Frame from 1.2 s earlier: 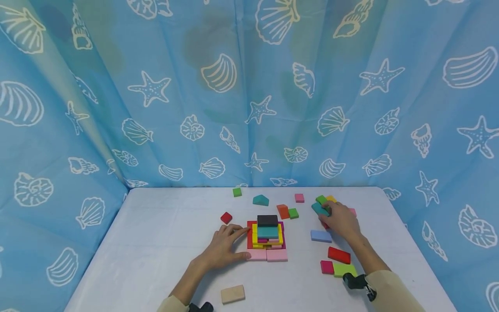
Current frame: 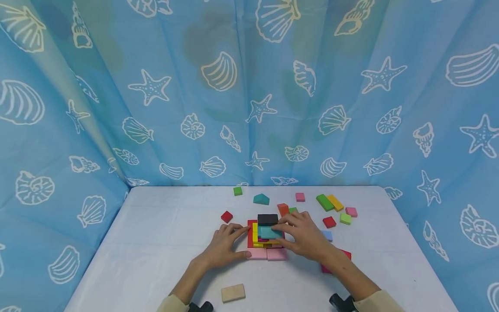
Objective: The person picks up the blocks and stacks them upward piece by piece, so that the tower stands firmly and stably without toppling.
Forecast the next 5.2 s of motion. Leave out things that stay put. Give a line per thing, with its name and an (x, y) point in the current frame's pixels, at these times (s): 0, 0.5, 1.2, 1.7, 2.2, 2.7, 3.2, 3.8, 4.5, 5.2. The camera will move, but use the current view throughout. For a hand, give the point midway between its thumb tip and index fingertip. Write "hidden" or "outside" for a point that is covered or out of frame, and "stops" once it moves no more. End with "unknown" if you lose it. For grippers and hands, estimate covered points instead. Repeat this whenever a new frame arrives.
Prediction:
teal rectangular block: (270, 232) (268, 231) (268, 230) (261, 231) (260, 231) (265, 231) stops
right hand: (276, 234) (275, 232) (273, 233) (253, 259) (263, 238) (271, 234) (274, 233) (274, 233) (244, 275) (245, 286)

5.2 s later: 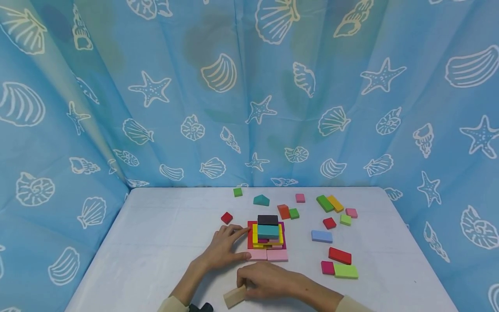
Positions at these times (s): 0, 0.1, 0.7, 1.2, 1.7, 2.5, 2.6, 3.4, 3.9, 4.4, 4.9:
plain wooden rectangular block: (235, 296) (237, 296) (268, 205) (270, 213) (268, 216) stops
yellow rectangular block: (335, 203) (335, 203) (335, 203) (335, 203) (335, 203) (335, 203) (335, 203) (334, 202) (313, 193) (279, 230) (276, 229)
right hand: (245, 287) (245, 284) (277, 202) (279, 207) (277, 210) (285, 204) (293, 201) (337, 201) (317, 190) (285, 219) (283, 217)

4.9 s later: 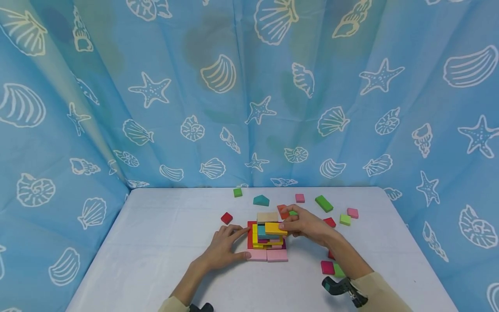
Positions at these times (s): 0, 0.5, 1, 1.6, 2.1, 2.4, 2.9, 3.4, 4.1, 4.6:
green rectangular block: (324, 204) (324, 204) (324, 204) (322, 201) (320, 204) (300, 196) (272, 211) (268, 214) stops
right hand: (283, 217) (278, 215) (276, 213) (322, 197) (323, 202) (304, 195) (276, 205) (273, 208) (276, 203) (309, 213)

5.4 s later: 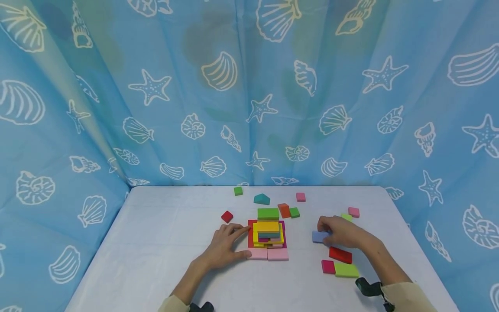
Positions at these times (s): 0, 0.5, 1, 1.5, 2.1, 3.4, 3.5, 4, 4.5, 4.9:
light blue rectangular block: (321, 237) (299, 220) (279, 225) (273, 225) (269, 224) stops
small red square block: (330, 223) (330, 223) (330, 223) (330, 223) (330, 223) (330, 223) (331, 223) (309, 212) (276, 209) (274, 210)
right hand: (321, 235) (300, 214) (285, 215) (282, 216) (278, 214) (329, 219) (331, 223) (311, 213) (280, 208) (277, 208)

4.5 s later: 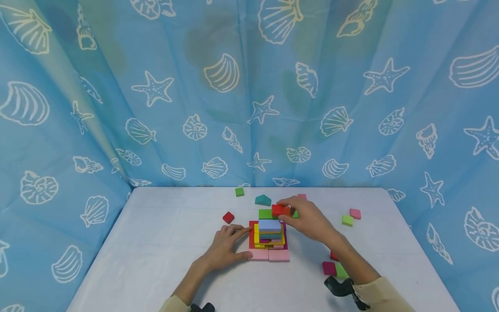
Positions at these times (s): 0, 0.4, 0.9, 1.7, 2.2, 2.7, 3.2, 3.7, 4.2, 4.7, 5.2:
small green square block: (296, 214) (296, 214) (296, 214) (296, 214) (296, 213) (295, 197) (266, 205) (265, 208) stops
right hand: (281, 209) (278, 209) (278, 210) (297, 207) (296, 212) (295, 198) (268, 205) (266, 208) (266, 211) (267, 210) (311, 215)

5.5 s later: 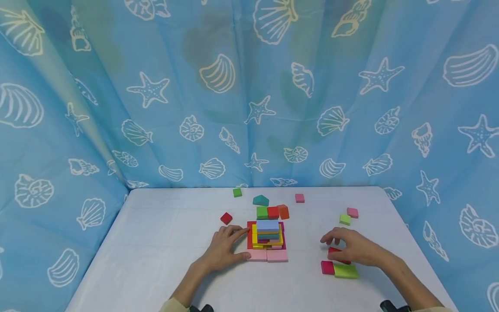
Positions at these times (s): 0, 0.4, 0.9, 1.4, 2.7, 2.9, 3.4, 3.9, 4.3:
magenta square block: (327, 267) (328, 267) (315, 245) (283, 223) (275, 223) stops
right hand: (324, 246) (324, 265) (314, 244) (283, 222) (276, 224) (275, 223) (282, 213) (325, 200) (349, 210)

